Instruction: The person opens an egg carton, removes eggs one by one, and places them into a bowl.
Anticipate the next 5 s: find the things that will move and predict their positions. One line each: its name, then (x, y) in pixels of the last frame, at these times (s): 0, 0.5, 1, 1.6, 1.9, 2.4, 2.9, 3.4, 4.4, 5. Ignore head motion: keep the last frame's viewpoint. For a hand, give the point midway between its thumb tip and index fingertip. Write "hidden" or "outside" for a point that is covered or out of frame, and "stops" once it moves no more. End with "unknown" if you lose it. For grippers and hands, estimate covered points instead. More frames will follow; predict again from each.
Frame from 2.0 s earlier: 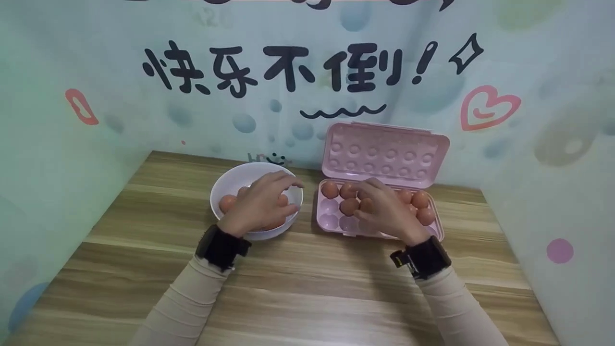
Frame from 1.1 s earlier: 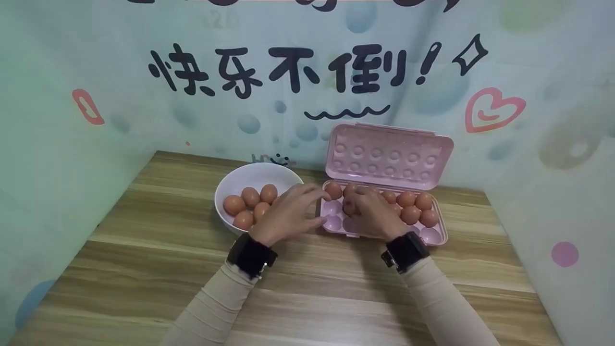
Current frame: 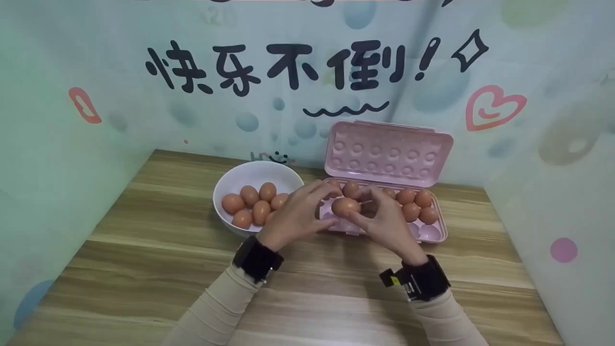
brown egg: (346, 207) (340, 208) (313, 190) (286, 194) (286, 199) (288, 202) (285, 210) stops
left hand: (339, 200) (342, 202) (315, 184) (288, 188) (285, 193) (286, 197) (281, 204) (305, 193) (341, 208) (342, 201)
right hand: (347, 199) (342, 200) (355, 190) (361, 192) (363, 190) (362, 191) (362, 192) (366, 195) (367, 204) (368, 193)

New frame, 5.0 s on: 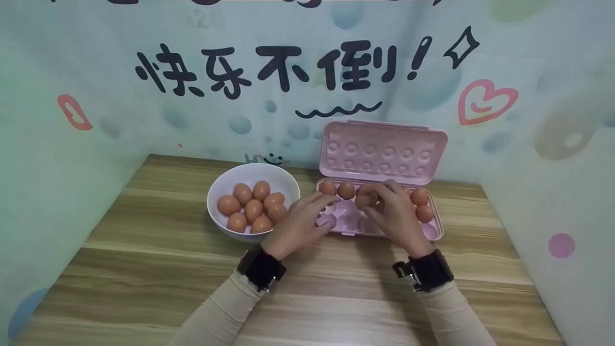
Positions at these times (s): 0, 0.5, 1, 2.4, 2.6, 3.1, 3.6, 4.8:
brown egg: (365, 201) (354, 206) (344, 215) (242, 200) stops
left hand: (335, 203) (341, 204) (344, 208) (241, 194) (239, 193) (241, 193) (256, 188) (338, 213)
right hand: (361, 194) (354, 198) (345, 206) (364, 192) (367, 191) (372, 190) (380, 190) (379, 205)

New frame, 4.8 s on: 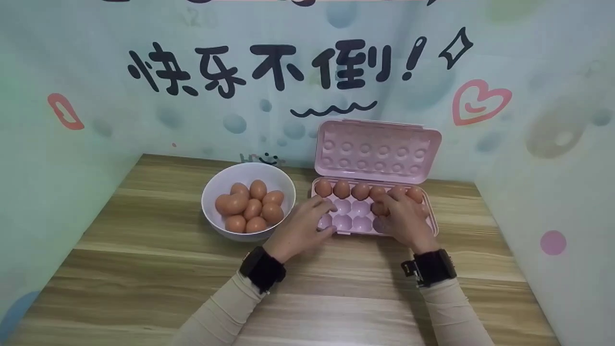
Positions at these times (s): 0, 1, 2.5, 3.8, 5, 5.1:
brown egg: (379, 208) (375, 200) (335, 211) (224, 212) (219, 213) (218, 213)
left hand: (334, 212) (332, 206) (334, 203) (223, 206) (274, 190) (286, 190)
right hand: (374, 203) (370, 196) (345, 204) (364, 196) (393, 190) (394, 192)

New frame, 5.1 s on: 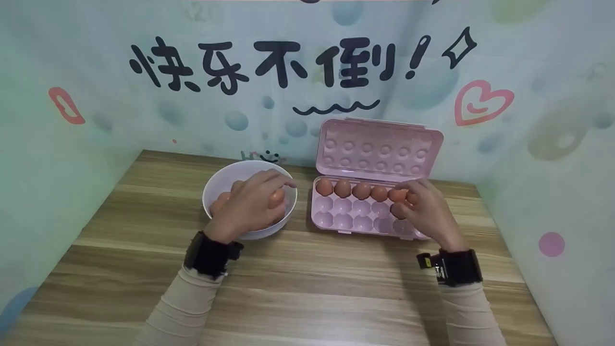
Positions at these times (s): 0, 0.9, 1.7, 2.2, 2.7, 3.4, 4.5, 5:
brown egg: (399, 210) (399, 209) (398, 210) (389, 200) (366, 203) (344, 213) (276, 175) (274, 180)
left hand: (289, 187) (337, 205) (336, 208) (335, 203) (344, 201) (348, 206) (277, 171) (278, 167)
right hand: (395, 191) (396, 205) (394, 206) (388, 194) (365, 197) (348, 205) (374, 191) (375, 192)

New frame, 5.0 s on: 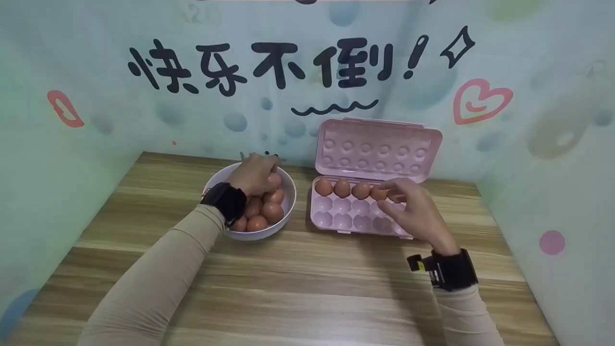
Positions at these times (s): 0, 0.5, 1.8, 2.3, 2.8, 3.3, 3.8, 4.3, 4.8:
brown egg: (417, 211) (417, 211) (417, 211) (417, 211) (417, 211) (411, 200) (392, 198) (355, 214) (342, 211)
left hand: (278, 168) (279, 169) (330, 192) (339, 211) (341, 216) (338, 211) (342, 208) (348, 209) (344, 204)
right hand: (375, 191) (377, 191) (410, 194) (413, 206) (417, 209) (408, 193) (388, 190) (354, 204) (350, 204)

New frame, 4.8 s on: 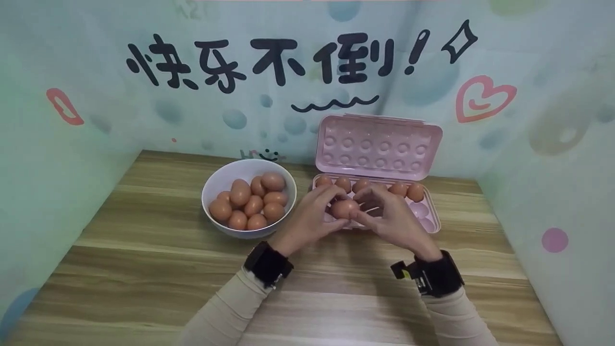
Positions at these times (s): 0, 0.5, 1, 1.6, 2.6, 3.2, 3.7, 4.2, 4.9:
brown egg: (344, 209) (283, 183) (251, 200) (250, 205) hidden hidden hidden hidden hidden
left hand: (345, 201) (288, 177) (252, 192) (247, 200) (286, 190) (292, 195) (295, 198) (294, 197) (295, 191)
right hand: (351, 201) (362, 195) (366, 194) (367, 195) (349, 178) (320, 174) (319, 181) (317, 178) (330, 174)

